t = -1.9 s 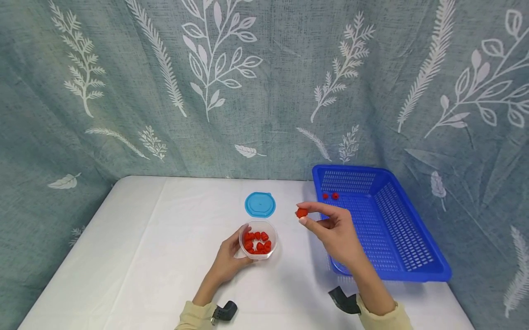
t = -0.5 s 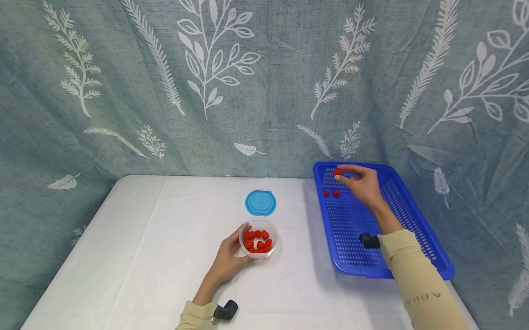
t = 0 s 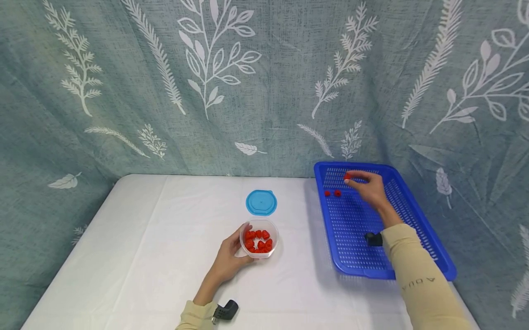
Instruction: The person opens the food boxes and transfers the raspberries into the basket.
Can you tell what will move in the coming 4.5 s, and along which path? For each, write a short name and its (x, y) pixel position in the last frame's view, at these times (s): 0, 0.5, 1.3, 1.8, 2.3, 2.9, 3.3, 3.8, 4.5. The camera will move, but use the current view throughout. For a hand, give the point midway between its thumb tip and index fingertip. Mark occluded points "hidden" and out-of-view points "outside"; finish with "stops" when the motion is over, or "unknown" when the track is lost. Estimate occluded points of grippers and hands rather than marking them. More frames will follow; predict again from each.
red raspberry: (348, 176) (350, 185) (347, 194) stops
right hand: (350, 176) (352, 186) (349, 195) (349, 194) (347, 177) (321, 175) (290, 207) (266, 235) (265, 242)

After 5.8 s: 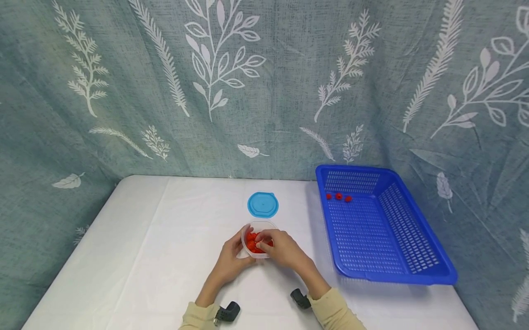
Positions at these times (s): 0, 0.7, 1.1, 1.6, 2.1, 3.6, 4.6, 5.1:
red raspberry: hidden hidden (265, 242) (265, 242) (272, 238) (350, 175) (359, 188) (359, 194)
right hand: (264, 241) (263, 239) (266, 240) (267, 241) (276, 235) (350, 173) (360, 188) (360, 194)

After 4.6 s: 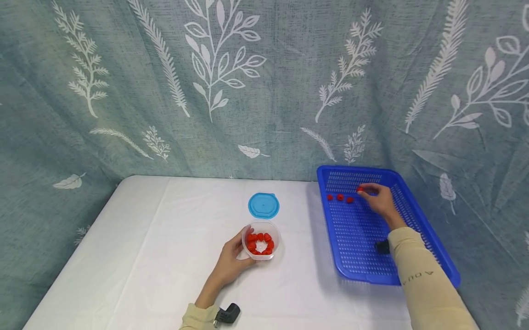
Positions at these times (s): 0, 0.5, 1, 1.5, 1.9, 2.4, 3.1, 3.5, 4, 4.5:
red raspberry: (360, 189) (361, 195) (359, 199) stops
right hand: (362, 188) (361, 195) (360, 199) (358, 194) (354, 177) (330, 170) (274, 228) (270, 238) (269, 248) (269, 250)

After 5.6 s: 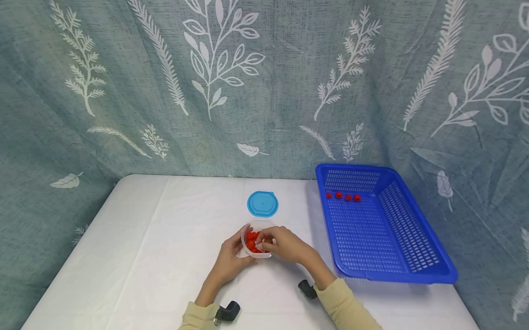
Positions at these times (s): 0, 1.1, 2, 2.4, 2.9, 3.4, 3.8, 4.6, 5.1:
red raspberry: hidden (266, 242) (266, 248) (284, 232) (315, 198) (340, 169) (342, 170) (337, 188) (333, 198)
right hand: (265, 243) (268, 242) (269, 246) (286, 230) (317, 197) (341, 167) (343, 170) (339, 188) (335, 199)

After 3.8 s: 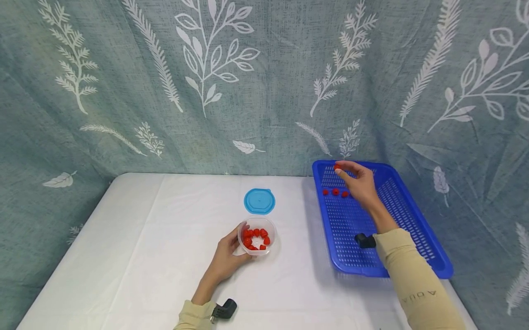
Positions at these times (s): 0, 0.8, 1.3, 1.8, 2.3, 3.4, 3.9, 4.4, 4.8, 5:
red raspberry: (338, 167) (334, 186) (329, 195) (328, 198) stops
right hand: (340, 167) (336, 185) (332, 196) (331, 199) (331, 199) (311, 190) (284, 212) (266, 234) (262, 239) (262, 242)

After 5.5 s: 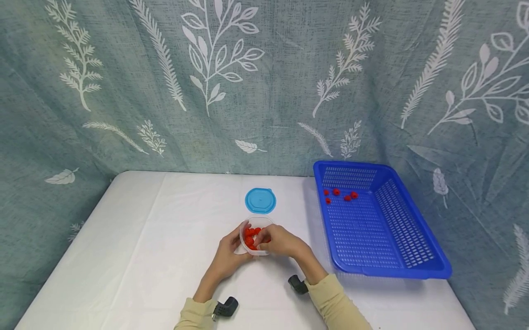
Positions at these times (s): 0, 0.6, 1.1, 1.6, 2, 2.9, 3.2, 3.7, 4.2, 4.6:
red raspberry: hidden hidden hidden (262, 239) (264, 233) (307, 200) (327, 183) (343, 168) (342, 174) (339, 186)
right hand: (265, 245) (263, 242) (263, 239) (265, 238) (268, 232) (310, 198) (330, 180) (346, 166) (343, 174) (341, 186)

